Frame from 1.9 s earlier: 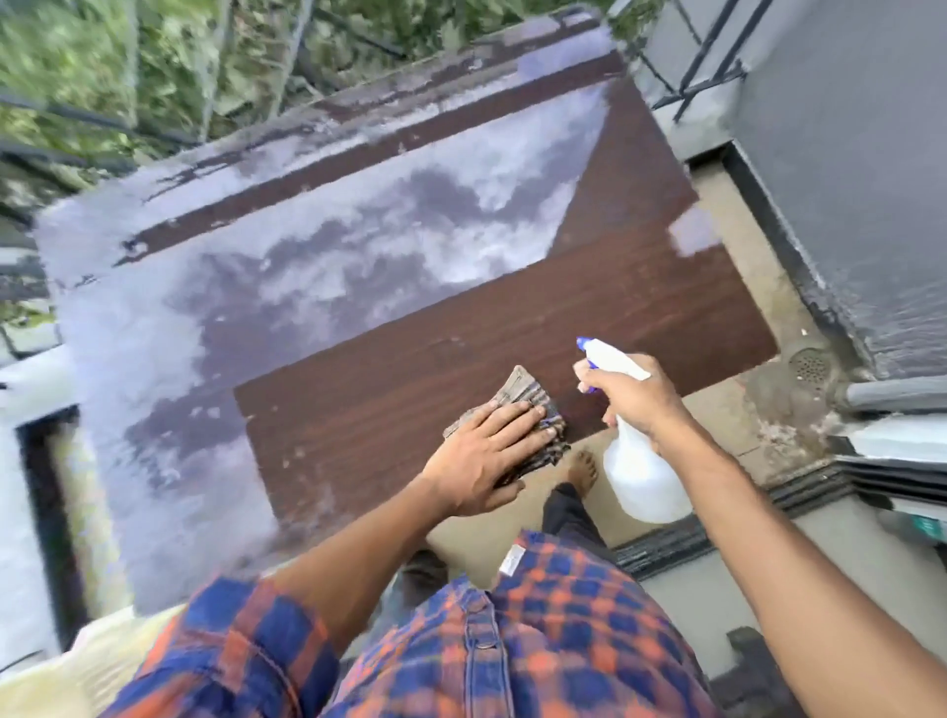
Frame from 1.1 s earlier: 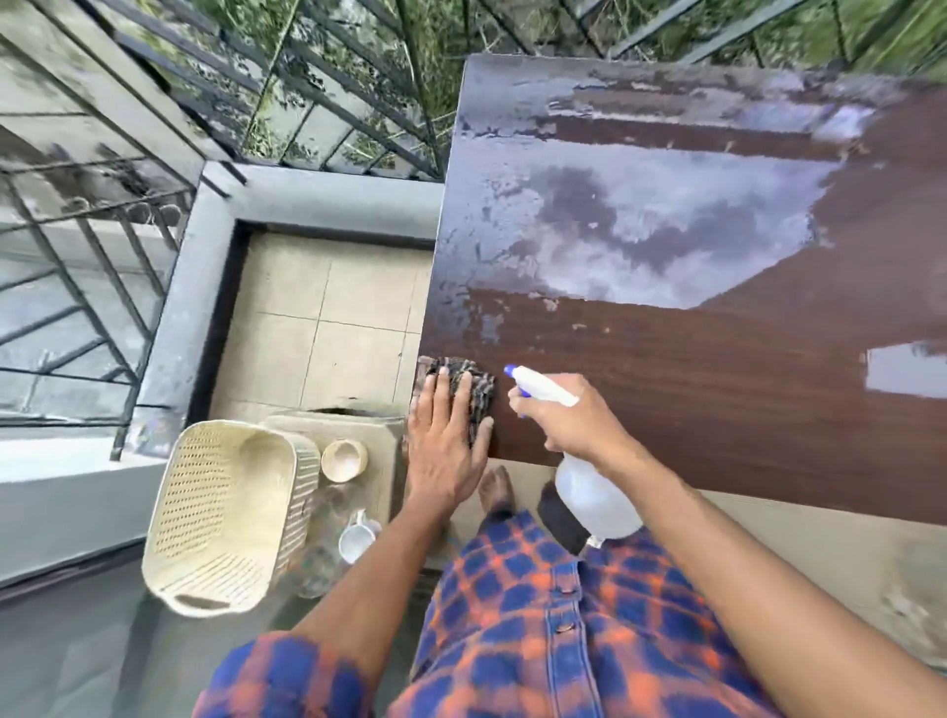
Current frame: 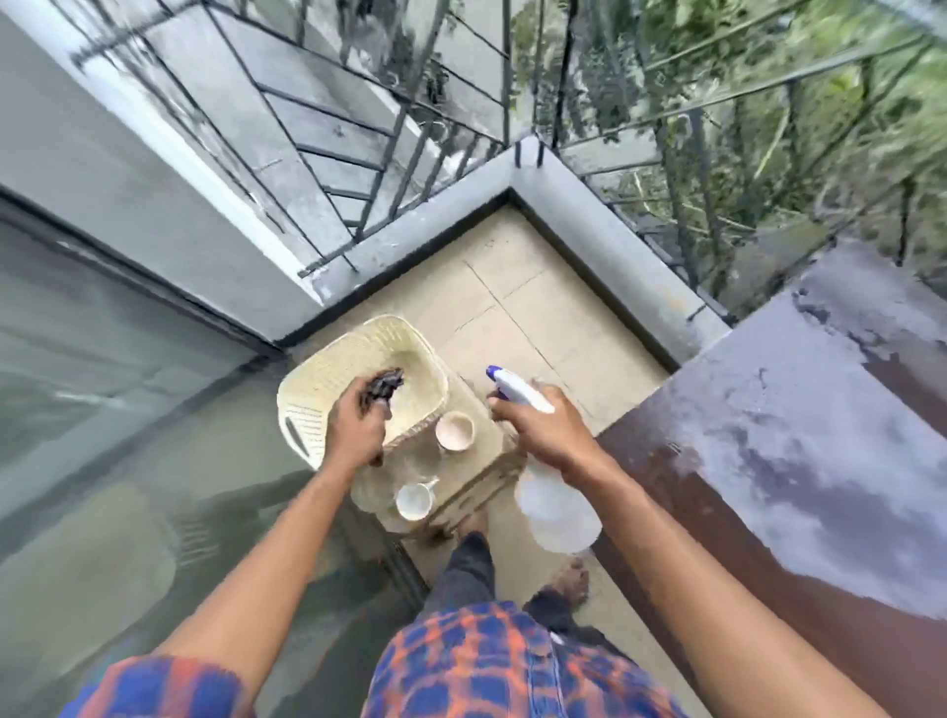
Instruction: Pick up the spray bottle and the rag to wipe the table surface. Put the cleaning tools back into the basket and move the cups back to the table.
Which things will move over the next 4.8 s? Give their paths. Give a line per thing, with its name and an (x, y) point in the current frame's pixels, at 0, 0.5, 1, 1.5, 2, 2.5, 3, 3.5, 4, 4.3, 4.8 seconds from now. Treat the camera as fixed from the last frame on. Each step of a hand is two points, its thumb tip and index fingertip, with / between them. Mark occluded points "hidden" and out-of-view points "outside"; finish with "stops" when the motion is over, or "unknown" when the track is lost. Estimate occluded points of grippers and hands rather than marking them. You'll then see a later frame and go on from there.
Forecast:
white spray bottle with blue nozzle: (550, 481) (374, 355) (376, 372) (392, 371) stops
dark checkered rag: (380, 389) (363, 397) (356, 404) (350, 410) stops
clear drinking glass: (373, 490) (373, 490) (373, 490) (373, 490) (373, 490) (372, 483) (355, 492) (333, 516) (565, 409) (818, 419) outside
clear drinking glass: (414, 459) (414, 459) (414, 459) (414, 459) (414, 459) (412, 459) (413, 459) (429, 462) (764, 473) outside outside
left hand: (383, 407)/(386, 380) (352, 406)/(365, 386) (360, 419)/(368, 400) (325, 416)/(329, 405) (388, 503)/(339, 499) (399, 481)/(345, 473) (379, 487)/(338, 488) (361, 508)/(309, 506) (588, 415)/(527, 371) (828, 435)/(784, 357) outside
right hand: (495, 405)/(497, 415) (345, 324)/(357, 324) (350, 373)/(356, 331) (401, 383)/(398, 365) (443, 486)/(429, 435) (400, 487)/(424, 434) (402, 487)/(427, 430) (409, 486)/(451, 424) (713, 478)/(785, 426) outside outside

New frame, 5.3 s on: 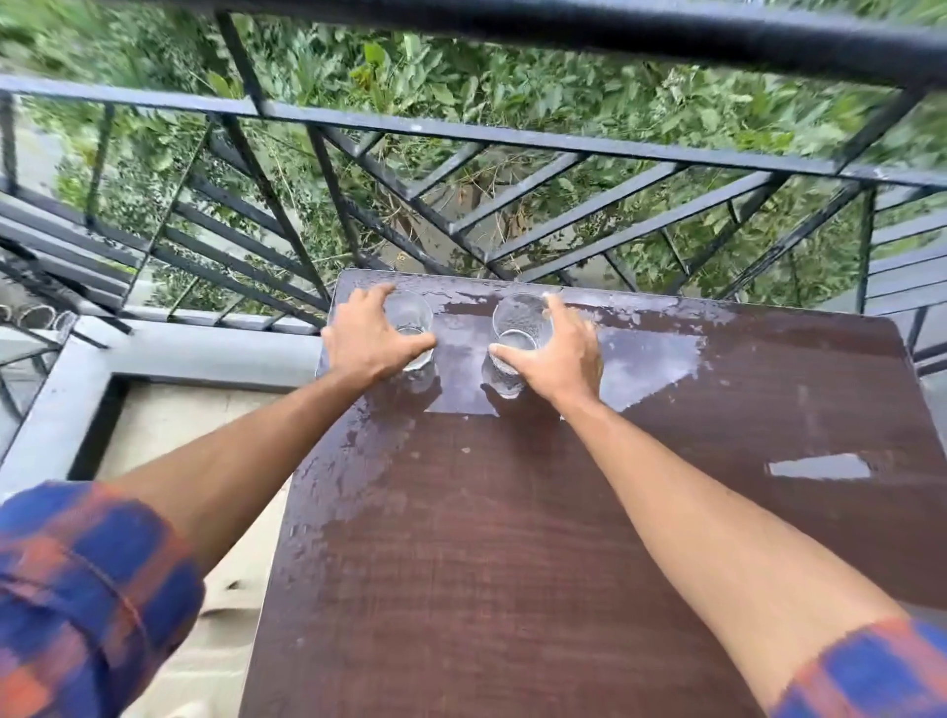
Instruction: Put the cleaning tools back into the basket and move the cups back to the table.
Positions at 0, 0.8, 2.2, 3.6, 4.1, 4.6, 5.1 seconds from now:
small white mug: hidden hidden outside (612, 345) (608, 333) stops
small cream cup: outside outside outside (696, 356) (696, 344) stops
left hand: (435, 331)/(396, 285) outside outside (640, 364)/(612, 329) (633, 349)/(604, 310) (560, 443)/(558, 433) outside
right hand: (489, 344)/(545, 298) (404, 587)/(398, 591) outside (683, 368)/(709, 327) (676, 366)/(714, 317) (678, 456)/(686, 438) (344, 644)/(332, 645)

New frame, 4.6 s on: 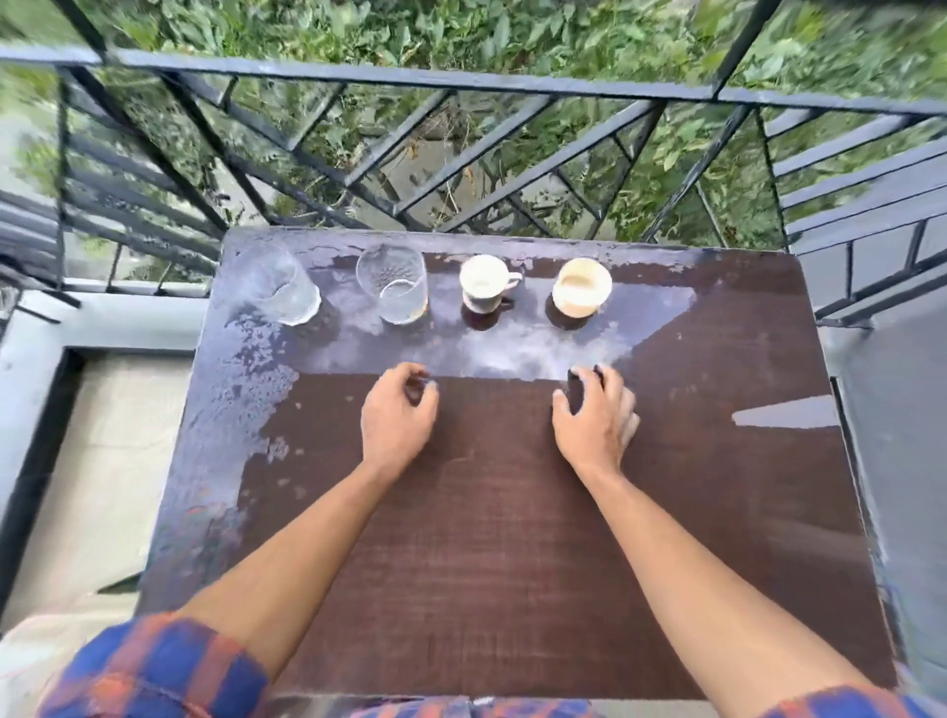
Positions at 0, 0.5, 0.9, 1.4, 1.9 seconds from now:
left hand: (430, 389)/(428, 379) (60, 694)/(63, 691) outside outside outside
right hand: (558, 398)/(569, 380) (216, 579)/(205, 580) outside outside (10, 667)/(3, 655)

